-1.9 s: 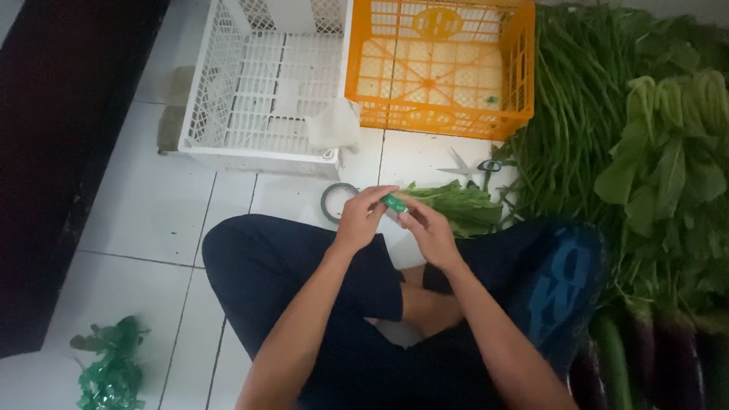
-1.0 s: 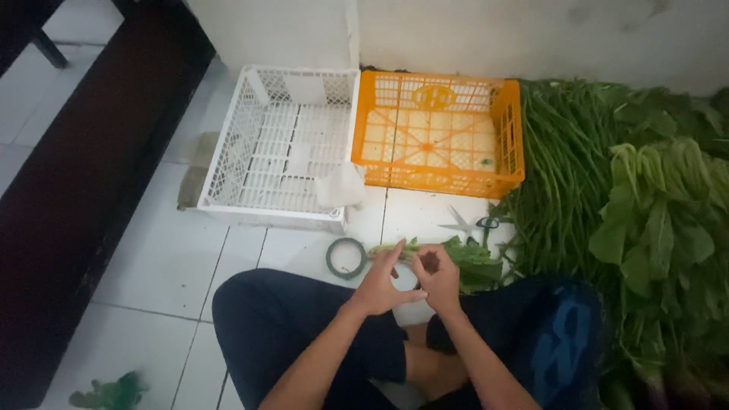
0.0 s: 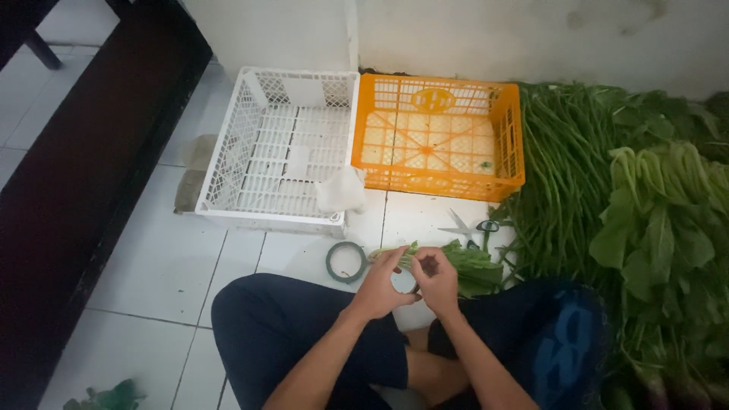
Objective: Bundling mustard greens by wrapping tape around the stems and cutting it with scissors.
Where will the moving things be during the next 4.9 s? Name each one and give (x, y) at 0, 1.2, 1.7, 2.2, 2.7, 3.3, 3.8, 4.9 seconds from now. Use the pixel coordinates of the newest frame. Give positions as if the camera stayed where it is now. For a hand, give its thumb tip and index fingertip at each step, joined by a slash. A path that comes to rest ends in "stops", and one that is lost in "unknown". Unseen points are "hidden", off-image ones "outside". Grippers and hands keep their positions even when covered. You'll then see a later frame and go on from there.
thin green tape roll: (403, 279) (405, 282) (405, 282) (405, 283) (400, 278) (391, 268) (393, 271) (412, 277)
left hand: (421, 295)/(407, 242) (423, 301)/(413, 248) (423, 304)/(412, 250) (422, 305)/(411, 249) (409, 304)/(406, 251) (397, 290)/(391, 246) (408, 294)/(392, 250) (410, 285)/(422, 283)
right hand: (413, 259)/(417, 260) (416, 264)/(422, 266) (416, 265)/(421, 262) (418, 271)/(414, 262) (420, 269)/(417, 260) (417, 275)/(416, 268) (420, 271)/(419, 268) (436, 250)/(437, 235)

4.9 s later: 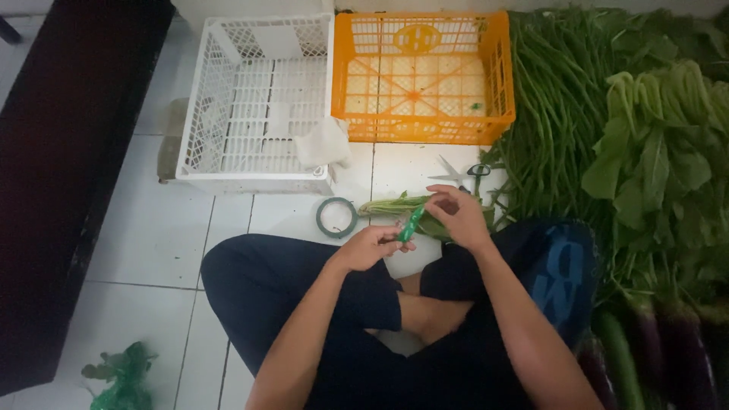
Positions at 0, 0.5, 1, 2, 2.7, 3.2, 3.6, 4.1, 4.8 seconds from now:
thin green tape roll: (403, 236) (405, 233) (405, 232) (406, 230) (394, 231) (395, 238) (394, 244) (396, 249) (395, 240)
left hand: (401, 243)/(413, 240) (402, 241)/(410, 239) (402, 240)/(411, 238) (401, 234)/(409, 239) (397, 228)/(399, 231) (397, 232)/(392, 212) (403, 234)/(403, 223) (408, 238)/(405, 225) (408, 236)/(402, 215)
right hand: (426, 207)/(427, 191) (437, 195)/(433, 187) (421, 212)/(419, 205) (424, 204)/(426, 203) (426, 204)/(421, 202) (428, 203)/(423, 199) (427, 201)/(424, 200) (424, 198)/(422, 195) (475, 185)/(479, 168)

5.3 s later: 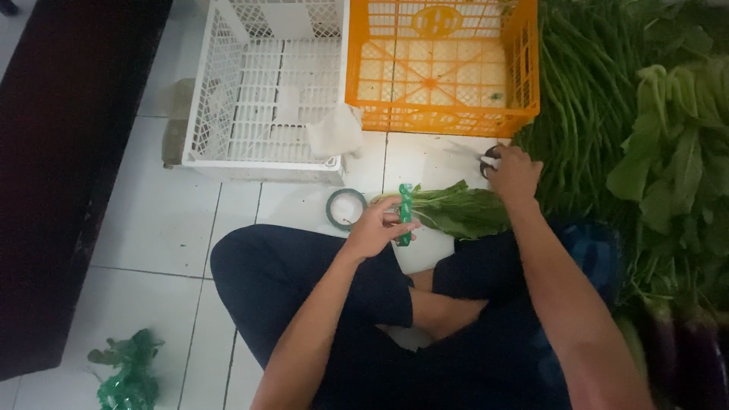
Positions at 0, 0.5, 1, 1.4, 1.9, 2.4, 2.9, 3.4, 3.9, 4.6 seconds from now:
thin green tape roll: (404, 229) (401, 225) (404, 231) (402, 235) (398, 233) (410, 242) (411, 244) (409, 244) stops
scissors: (483, 158) (472, 190) (450, 215) (446, 216) (484, 167) stops
strip of green tape: hidden hidden hidden hidden (398, 192) (418, 206) (420, 211) (422, 210) (427, 207) (427, 203)
left hand: (413, 224)/(407, 199) (408, 221)/(402, 195) (417, 231)/(408, 202) (413, 232)/(403, 200) (406, 231)/(396, 195) (419, 245)/(416, 209) (421, 250)/(419, 215) (420, 250)/(418, 215) (418, 251)/(417, 214) (411, 251)/(415, 209)
right hand: (491, 168)/(498, 156) (473, 207)/(476, 184) (463, 226)/(458, 210) (455, 224)/(453, 210) (490, 180)/(493, 180) (428, 207)/(423, 188) (429, 210)/(425, 193) (433, 202)/(428, 190) (441, 192)/(433, 194) (442, 194)/(438, 190)

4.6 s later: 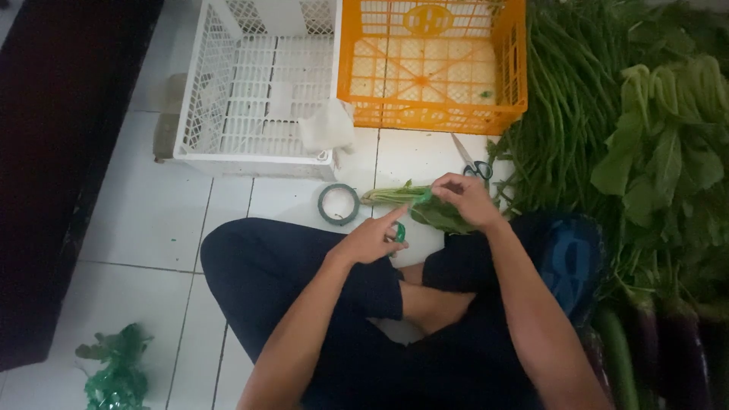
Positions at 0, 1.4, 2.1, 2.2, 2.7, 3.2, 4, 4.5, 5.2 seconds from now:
thin green tape roll: (398, 238) (321, 214) stops
bunch of mustard greens: (436, 208) (426, 201) (423, 201) (422, 200) (422, 199) stops
strip of green tape: (420, 199) (419, 168) (414, 173) (412, 171) (403, 191) (394, 189) (389, 188) stops
left hand: (404, 246)/(408, 205) (377, 200)/(380, 192) (372, 200)/(377, 191) (372, 202)/(378, 190) (365, 202)/(370, 188) (368, 194)/(372, 184) (381, 203)/(372, 181) stops
right hand: (434, 191)/(431, 187) (428, 191)/(431, 157) (427, 198)/(420, 160) (424, 196)/(422, 160) (416, 192)/(411, 180) (407, 198)/(401, 181) (405, 205)/(397, 180) stops

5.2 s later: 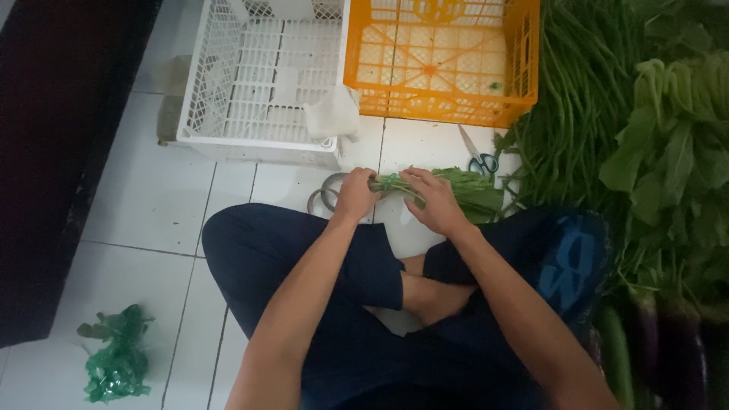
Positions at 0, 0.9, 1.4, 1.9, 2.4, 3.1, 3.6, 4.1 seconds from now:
strip of green tape: (388, 181) (391, 183) (399, 184) (405, 186) (406, 188) (403, 190) (408, 191) (410, 192)
left hand: (381, 193)/(373, 177) (378, 194)/(376, 178) (385, 193)/(383, 178) (395, 200)/(391, 182) (394, 201)/(392, 182) (389, 193)/(396, 178) (393, 195)/(403, 181) (396, 197)/(404, 186)
right hand: (406, 200)/(397, 172) (406, 196)/(399, 178) (410, 185)/(409, 172) (413, 182)/(415, 173) (414, 183)/(414, 174) (413, 185)/(411, 177) stops

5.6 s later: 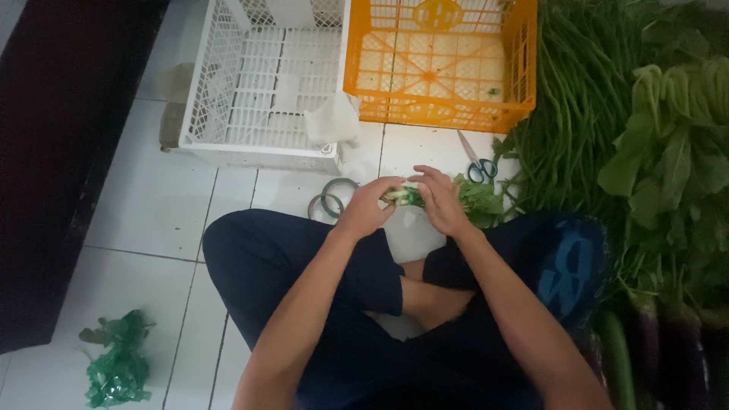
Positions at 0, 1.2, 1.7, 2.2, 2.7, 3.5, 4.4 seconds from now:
white cloth: (333, 121) (333, 121) (333, 121) (333, 121) (333, 121) (338, 113) (394, 107)
left hand: (395, 203)/(402, 186) (402, 196)/(397, 179) (406, 203)/(398, 181) (402, 207)/(400, 183) (405, 207)/(403, 182) (338, 103)/(327, 97) (393, 84)/(390, 69)
right hand: (423, 181)/(407, 179) (403, 197)/(408, 181) (409, 196)/(408, 181) (409, 197)/(409, 184) (405, 207)/(410, 167) stops

